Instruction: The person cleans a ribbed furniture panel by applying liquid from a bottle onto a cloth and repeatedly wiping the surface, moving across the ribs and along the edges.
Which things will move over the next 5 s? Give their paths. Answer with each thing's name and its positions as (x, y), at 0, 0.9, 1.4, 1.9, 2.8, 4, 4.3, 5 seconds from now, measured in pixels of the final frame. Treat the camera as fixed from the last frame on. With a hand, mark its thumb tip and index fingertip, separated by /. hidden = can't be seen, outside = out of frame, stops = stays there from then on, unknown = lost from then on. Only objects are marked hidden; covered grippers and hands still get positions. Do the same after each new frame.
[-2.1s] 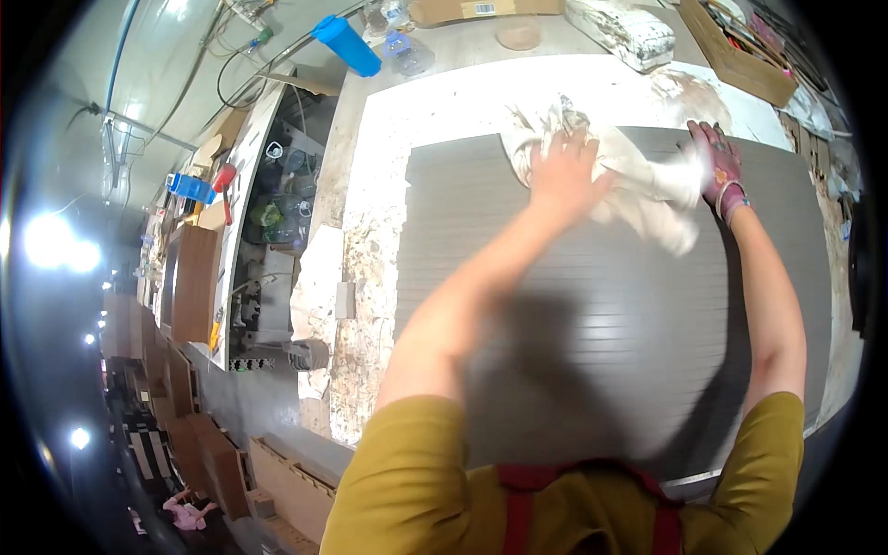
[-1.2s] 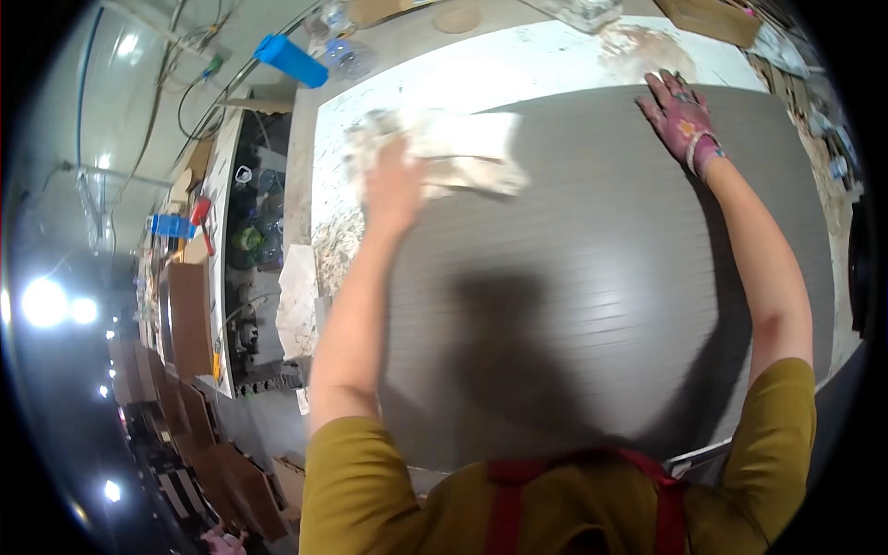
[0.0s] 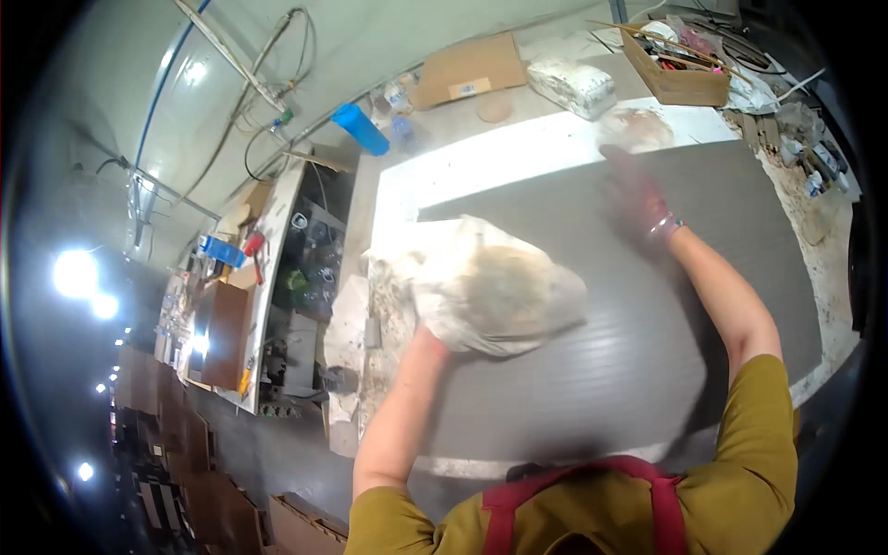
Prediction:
stained white cloth: (479, 287) (708, 355) (772, 360) (804, 348) (831, 357) (822, 353) (826, 374) (817, 325)
clear plastic bottle with white cap: hidden (817, 205) (817, 205) (817, 205) (839, 283) (828, 276) (817, 225) (813, 207)
left hand: (456, 261)/(477, 248) (699, 296)/(698, 295) (804, 283)/(782, 276) (806, 280)/(805, 284) (824, 284)/(846, 270) (823, 282)/(837, 264) (817, 240)/(815, 207) (763, 282)/(766, 255)
right hand: (608, 188)/(606, 150) (756, 358)/(743, 343) (795, 367)/(787, 336) (829, 346)/(812, 325) (840, 368)/(835, 344) (842, 370)/(839, 351) (836, 383)/(836, 364) (845, 325)/(826, 308)

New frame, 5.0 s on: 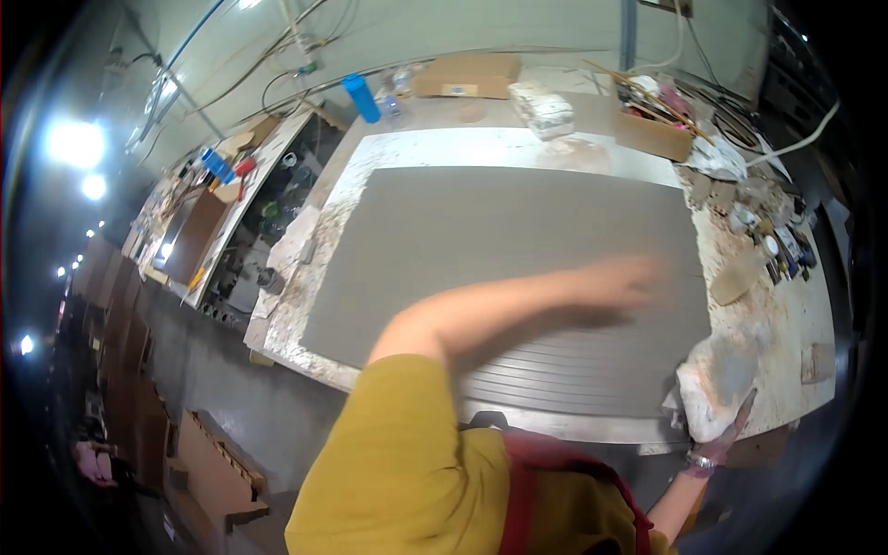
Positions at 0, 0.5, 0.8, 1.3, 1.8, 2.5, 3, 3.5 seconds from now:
stained white cloth: (717, 380) (641, 219) (561, 186) (448, 170) (391, 174) (448, 165) (552, 166) (499, 172)
left hand: (642, 301)/(653, 279) (318, 203)/(325, 199) (357, 170)/(373, 175) (363, 171)/(387, 173) stops
right hand: (753, 391)/(734, 369) (654, 215)/(650, 210) (533, 212)/(547, 194) (438, 194)/(447, 174) (385, 190)/(383, 180) (436, 178)/(433, 172) (535, 172)/(535, 173) (489, 183)/(496, 176)

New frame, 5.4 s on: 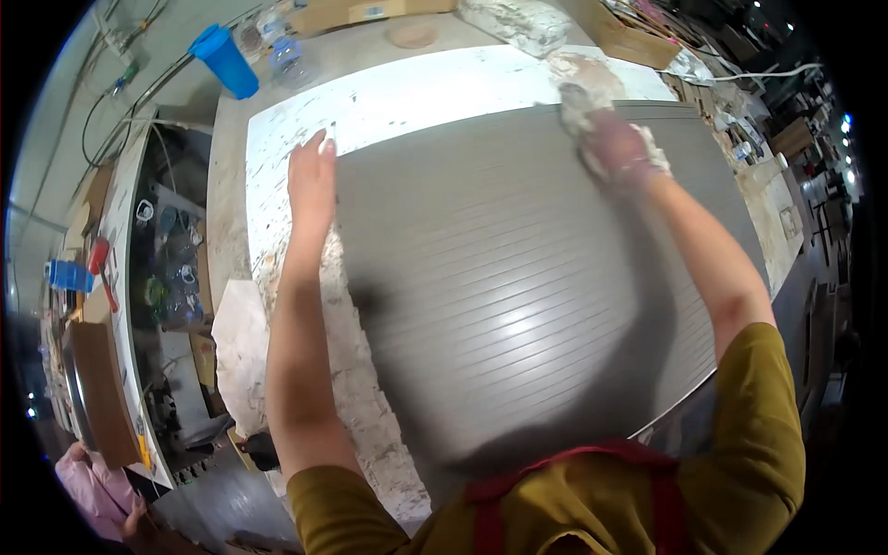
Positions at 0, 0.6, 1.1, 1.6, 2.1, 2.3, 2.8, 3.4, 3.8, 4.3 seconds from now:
stained white cloth: (608, 130) (598, 125) (602, 100) (636, 110) (601, 102) (545, 112) (644, 111) (673, 113) (636, 107) (632, 104)
bunch of long grey slats: (520, 132) (520, 132) (515, 127) (512, 121) (501, 126) (505, 125) (505, 130) (505, 130) (513, 125) (521, 125)
left hand: (331, 149)/(324, 136) (398, 155)/(380, 133) (414, 145)/(390, 132) (414, 139)/(392, 128) (413, 144)/(391, 133) (416, 147)/(394, 136) (418, 149)/(396, 138) (450, 132)/(428, 119) (499, 110)/(478, 115) (495, 114)/(475, 115)
right hand: (579, 138)/(580, 131) (570, 128)/(569, 127) (574, 113)/(570, 113) (602, 104)/(601, 102) (571, 100)/(568, 98) (527, 118)/(524, 117) (621, 110)/(620, 107) (660, 113)/(658, 109) (613, 100)/(608, 97) (606, 98)/(600, 95)

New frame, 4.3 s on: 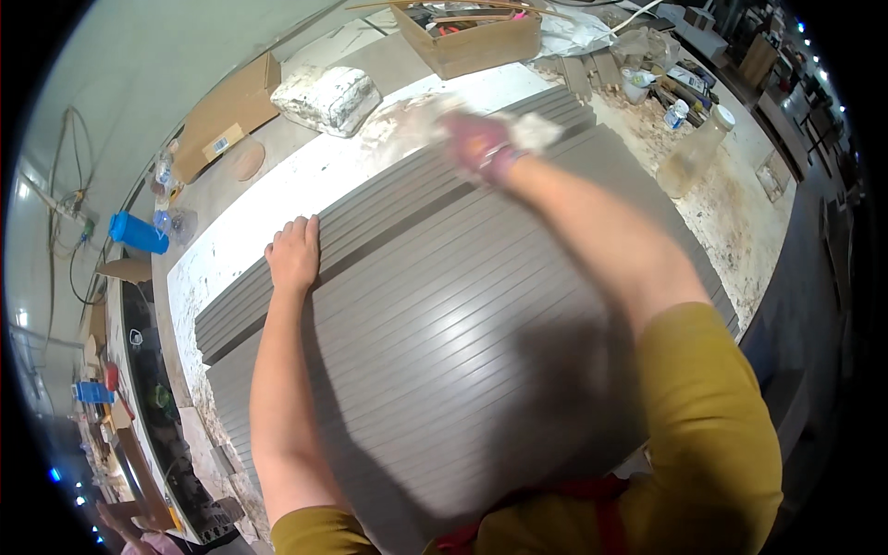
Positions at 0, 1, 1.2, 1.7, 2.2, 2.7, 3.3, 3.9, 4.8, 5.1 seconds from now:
stained white cloth: (488, 135) (434, 157) (527, 120) (481, 156) (438, 163) (518, 132) (516, 134) (582, 113) (558, 177) (256, 294)
bunch of long grey slats: (386, 200) (379, 209) (380, 206) (379, 212) (379, 212) (382, 206) (388, 202) (380, 207) (330, 244) (330, 244)
left hand: (313, 229)/(306, 229) (312, 230)/(304, 235) (316, 234)/(308, 237) (312, 244)/(304, 243) (307, 232)/(302, 233) (307, 229)/(301, 237) (308, 232)/(301, 238) (321, 237)/(310, 235) (200, 306)/(212, 293) (183, 330)/(206, 307)
right hand: (446, 147)/(443, 142) (405, 173)/(402, 167) (494, 122)/(490, 115) (479, 173)/(467, 155) (418, 178)/(410, 163) (502, 138)/(499, 129) (518, 127)/(510, 108) (570, 120)/(577, 110) (553, 191)/(554, 165) (260, 321)/(251, 308)

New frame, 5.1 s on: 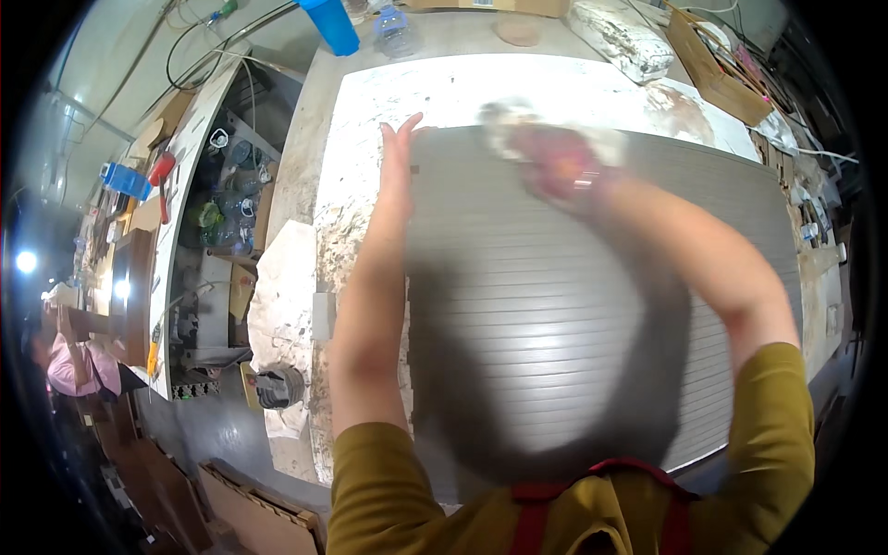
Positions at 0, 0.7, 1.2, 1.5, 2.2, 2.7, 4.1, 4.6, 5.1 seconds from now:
stained white cloth: (548, 143) (479, 153) (462, 160) (709, 195) (668, 197) (559, 159) (602, 161) (557, 160) (800, 256)
left hand: (387, 125)/(419, 123) (375, 129)/(416, 113) (369, 134)/(410, 120) (397, 150)/(400, 140) (486, 155)/(462, 121) (481, 148)/(465, 120) (445, 136)/(438, 130) (444, 136)/(437, 131) (374, 126)/(378, 128)
right hand: (530, 171)/(522, 152) (463, 184)/(455, 165) (439, 197)/(440, 183) (689, 189)/(680, 194) (656, 215)/(660, 192) (554, 176)/(551, 176) (579, 167)/(571, 156) (536, 181)/(532, 163) (792, 235)/(796, 226)

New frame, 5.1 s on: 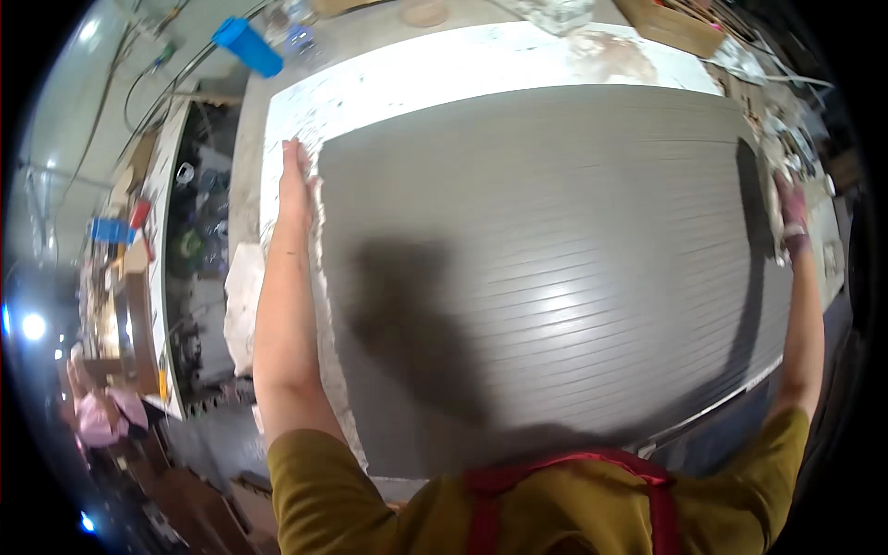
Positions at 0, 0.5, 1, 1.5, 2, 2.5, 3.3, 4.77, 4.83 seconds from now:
stained white cloth: (777, 187) (490, 156) (541, 167) (407, 216) (569, 123) (461, 123) (767, 231) (767, 191) (766, 191)
bunch of long grey slats: (534, 111) (534, 111) (534, 111) (534, 111) (521, 111) (518, 114) (590, 111) stops
left hand: (278, 156)/(291, 152) (299, 194)/(325, 190) (300, 240)/(338, 219) (263, 224)/(297, 200) (315, 140)/(345, 135) (304, 144)/(346, 139) (438, 220)/(423, 175) (674, 406)/(671, 363) (671, 408)/(671, 365)
right hand: (763, 165)/(768, 155) (488, 188)/(472, 166) (518, 195)/(514, 178) (411, 243)/(403, 222) (551, 138)/(548, 115) (444, 146)/(429, 130) (755, 214)/(766, 204) (763, 202)/(765, 187) (762, 199)/(765, 184)

